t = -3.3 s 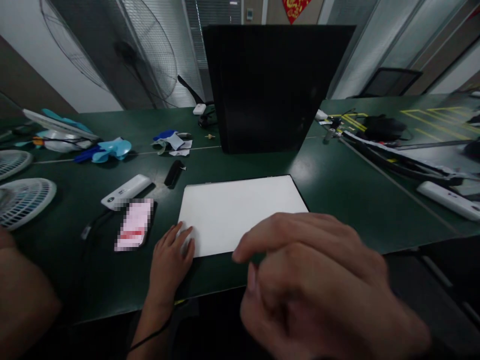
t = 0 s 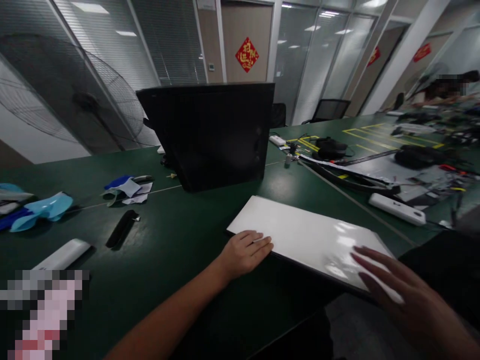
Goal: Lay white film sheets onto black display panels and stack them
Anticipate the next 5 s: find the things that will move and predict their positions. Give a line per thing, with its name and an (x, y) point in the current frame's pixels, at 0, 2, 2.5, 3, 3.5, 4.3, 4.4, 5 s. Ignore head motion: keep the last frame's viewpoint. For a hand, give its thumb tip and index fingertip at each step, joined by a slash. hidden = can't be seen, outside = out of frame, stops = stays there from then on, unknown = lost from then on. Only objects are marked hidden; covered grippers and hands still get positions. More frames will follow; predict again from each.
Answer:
black display panel: hidden (214, 265) (205, 260) stops
white film sheet: (311, 240) (327, 203) stops
frosted gray film sheet: hidden hidden (273, 228) (209, 251) (207, 254) (201, 261) stops
left hand: (266, 251)/(271, 247) (178, 337)/(186, 305) (171, 319)/(156, 282) (150, 318)/(148, 292) (156, 289)/(153, 281) (165, 259)/(161, 240) stops

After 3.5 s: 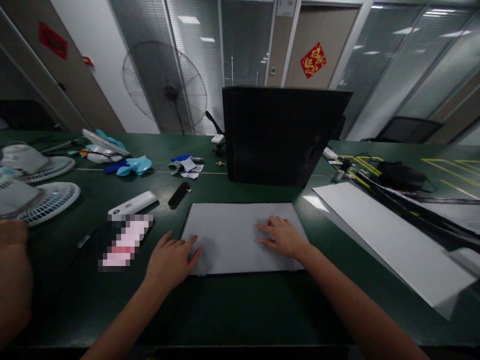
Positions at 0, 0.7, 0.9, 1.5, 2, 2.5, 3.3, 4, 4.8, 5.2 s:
white film sheet: (386, 238) (386, 238) (386, 238) (386, 238) (386, 238) (386, 238) (386, 238) (360, 235) (258, 243) (242, 248)
translucent film sheet: hidden (360, 234) (360, 234) (356, 236) (307, 236) (257, 240) (241, 243) (241, 243) hidden hidden
left hand: (201, 248)/(198, 241) (207, 228)/(207, 212) (209, 229)/(208, 212) (209, 227)/(207, 213) (203, 218)/(202, 208) (206, 228)/(206, 211) (203, 225)/(204, 215) (203, 224)/(204, 216) (205, 226)/(203, 211) (202, 224)/(202, 211)
right hand: (261, 241)/(256, 227) (331, 211)/(347, 207) (330, 213)/(341, 213) (328, 213)/(334, 214) (280, 229)/(280, 233) (259, 253)/(251, 234) (313, 211)/(317, 202) (310, 212)/(313, 216) (293, 218)/(293, 215) (286, 220)/(285, 219)

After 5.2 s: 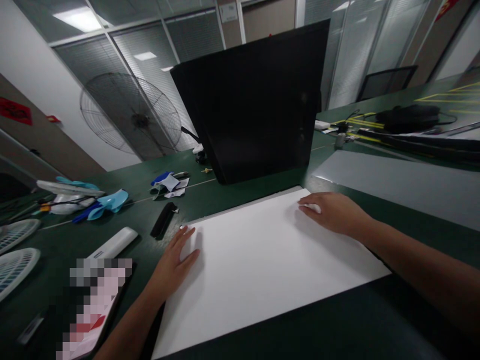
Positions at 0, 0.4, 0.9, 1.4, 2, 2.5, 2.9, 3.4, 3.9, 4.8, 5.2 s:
white film sheet: (259, 263) (255, 260) (254, 260) (254, 260) (254, 260) (254, 260) (254, 260) (253, 259) (256, 257) (259, 257) (258, 253)
translucent film sheet: (405, 184) (405, 184) (405, 184) (410, 190) (361, 218) (316, 237) (306, 234) (268, 263) hidden hidden hidden
left hand: (196, 249)/(194, 231) (195, 246)/(194, 233) (198, 248)/(195, 234) (196, 248)/(195, 234) (199, 250)/(197, 234) (193, 244)/(196, 234) (198, 247)/(194, 233) (197, 249)/(191, 231) (184, 240)/(182, 227) (189, 236)/(184, 227) (191, 242)/(185, 227)
right hand: (303, 206)/(300, 205) (303, 208)/(295, 204) (348, 181)/(364, 175) (349, 181)/(363, 181) (306, 201)/(308, 194) (279, 275)/(267, 263) (286, 238)/(283, 221) (277, 266)/(266, 232) (286, 237)/(280, 215) unknown

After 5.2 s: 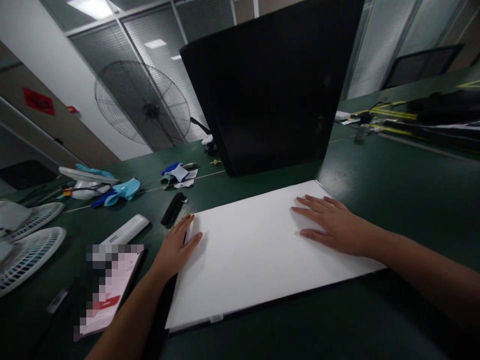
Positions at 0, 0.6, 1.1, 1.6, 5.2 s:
white film sheet: (266, 247) (265, 251) (264, 246) (266, 250) outside
left hand: (199, 233)/(193, 218) (199, 236)/(195, 220) (198, 237)/(193, 221) (199, 238)/(194, 220) (330, 247)/(341, 237)
right hand: (300, 232)/(292, 209) (323, 199)/(325, 189) (339, 187)/(329, 169) (347, 181)/(333, 180) outside

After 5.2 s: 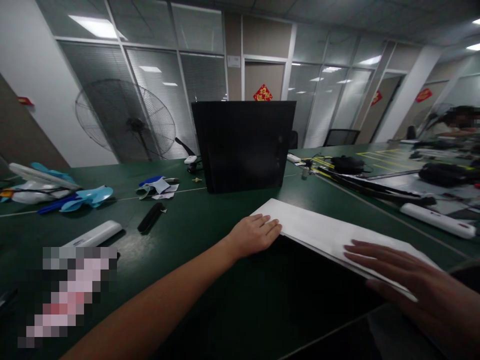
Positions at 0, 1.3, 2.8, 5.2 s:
black display panel: hidden (335, 251) (251, 251) (237, 238)
white film sheet: (337, 238) (370, 211) (295, 202) (295, 202)
left hand: (273, 233)/(280, 228) (276, 235)/(278, 233) (196, 302)/(208, 250) (176, 256)/(171, 239)
right hand: (366, 292)/(343, 256) (324, 230)/(314, 216) (326, 209)/(323, 210) (290, 208)/(296, 212)

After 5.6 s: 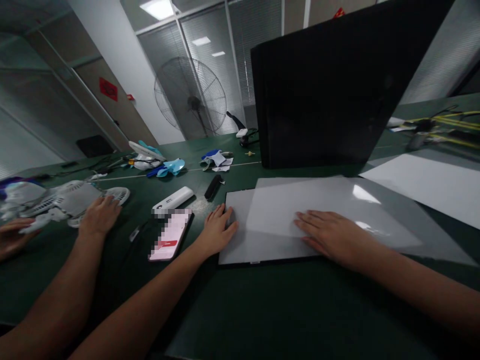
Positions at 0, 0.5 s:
translucent film sheet: (345, 215) (308, 218)
right hand: (305, 238)/(297, 223) (307, 279)/(282, 236)

